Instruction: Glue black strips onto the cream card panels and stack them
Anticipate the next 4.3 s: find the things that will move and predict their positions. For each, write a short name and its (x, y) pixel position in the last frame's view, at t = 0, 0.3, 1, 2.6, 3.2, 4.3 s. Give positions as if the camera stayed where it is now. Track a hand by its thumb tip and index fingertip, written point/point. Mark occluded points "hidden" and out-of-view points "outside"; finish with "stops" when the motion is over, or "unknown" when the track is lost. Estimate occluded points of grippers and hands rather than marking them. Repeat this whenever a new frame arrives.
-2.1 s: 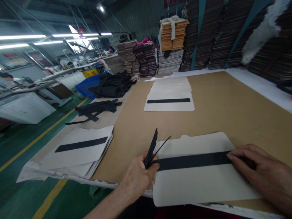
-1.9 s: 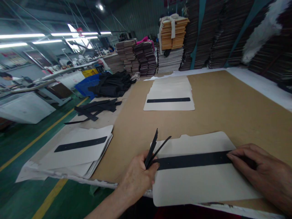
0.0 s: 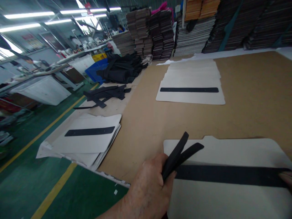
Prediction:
cream card panel with black strip: (228, 179) (228, 179) (230, 182) (238, 185) (184, 98) (174, 96)
small bunch of black strips: (176, 158) (176, 157) (187, 165) (58, 166) (139, 100) hidden
left hand: (172, 171)/(172, 171) (172, 171)/(172, 170) (170, 178)/(180, 171) (153, 182)/(167, 179) (162, 102)/(164, 96) unknown

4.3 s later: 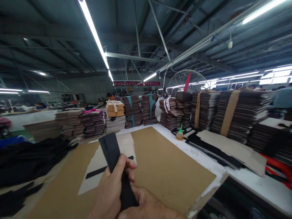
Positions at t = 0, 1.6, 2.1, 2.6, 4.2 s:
small bunch of black strips: (119, 170) outside hidden hidden hidden
cream card panel with black strip: outside outside outside outside (116, 182)
left hand: (128, 156)/(132, 165) outside outside outside unknown

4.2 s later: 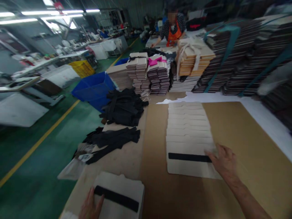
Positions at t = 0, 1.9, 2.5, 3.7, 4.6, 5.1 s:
cream card panel with black strip: (117, 198) (192, 167) (193, 170) hidden hidden hidden
cream card panel with black strip: hidden (115, 198) (120, 201) (196, 179) (201, 179) (201, 179)
stack of cream card panels with black strips: hidden hidden hidden (115, 200) (117, 204) (120, 211)
left hand: (106, 196)/(100, 180) (103, 197)/(97, 185) (104, 197)/(94, 189) unknown
right hand: (206, 152)/(210, 146) (211, 159)/(214, 153) (140, 196)/(140, 185) (217, 173)/(220, 164) (141, 189)/(140, 185) (146, 195)/(144, 192)

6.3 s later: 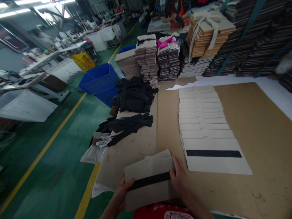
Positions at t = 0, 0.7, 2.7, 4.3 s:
stack of cream card panels with black strips: (149, 181) (154, 187) (173, 184) (227, 185)
cream card panel with black strip: hidden hidden (217, 163) (227, 162)
left hand: (135, 179)/(135, 174) (136, 184)/(136, 178) (154, 196)/(153, 177) (193, 175)/(185, 167)
right hand: (171, 168)/(171, 157) (170, 160)/(171, 157) (232, 157)/(228, 151) (263, 187)/(258, 186)

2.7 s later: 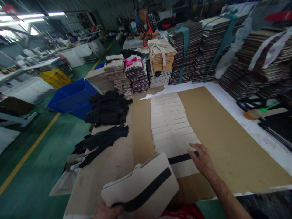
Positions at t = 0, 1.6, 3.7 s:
stack of cream card panels with black strips: (141, 190) (188, 176) hidden
cream card panel with black strip: (181, 159) (187, 156) hidden
left hand: (121, 208)/(125, 190) (164, 176)/(159, 171) unknown
right hand: (188, 151)/(188, 146) (209, 170)/(208, 171) (211, 153)/(209, 148)

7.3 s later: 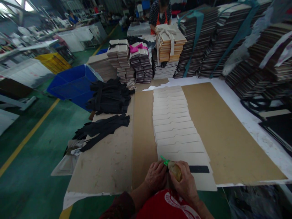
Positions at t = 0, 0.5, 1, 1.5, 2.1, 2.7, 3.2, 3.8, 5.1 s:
glue bottle with green nozzle: (174, 170) (172, 171) (173, 170) (186, 171) (181, 170) (198, 171) (219, 171) (215, 171) (208, 157)
left hand: (166, 175)/(169, 166) (166, 175)/(168, 167) (166, 175)/(168, 166) (165, 175)/(168, 165) (164, 174)/(167, 164) (163, 172)/(167, 164) (163, 171)/(167, 164) (163, 171)/(167, 164) (155, 160)/(159, 153)
right hand: (173, 171)/(174, 163) (173, 173)/(171, 164) (175, 173)/(171, 163) (187, 173)/(185, 164) (182, 174)/(179, 163) (196, 172)/(197, 165) (216, 170)/(221, 166) (212, 171)/(215, 166) (203, 155)/(208, 152)

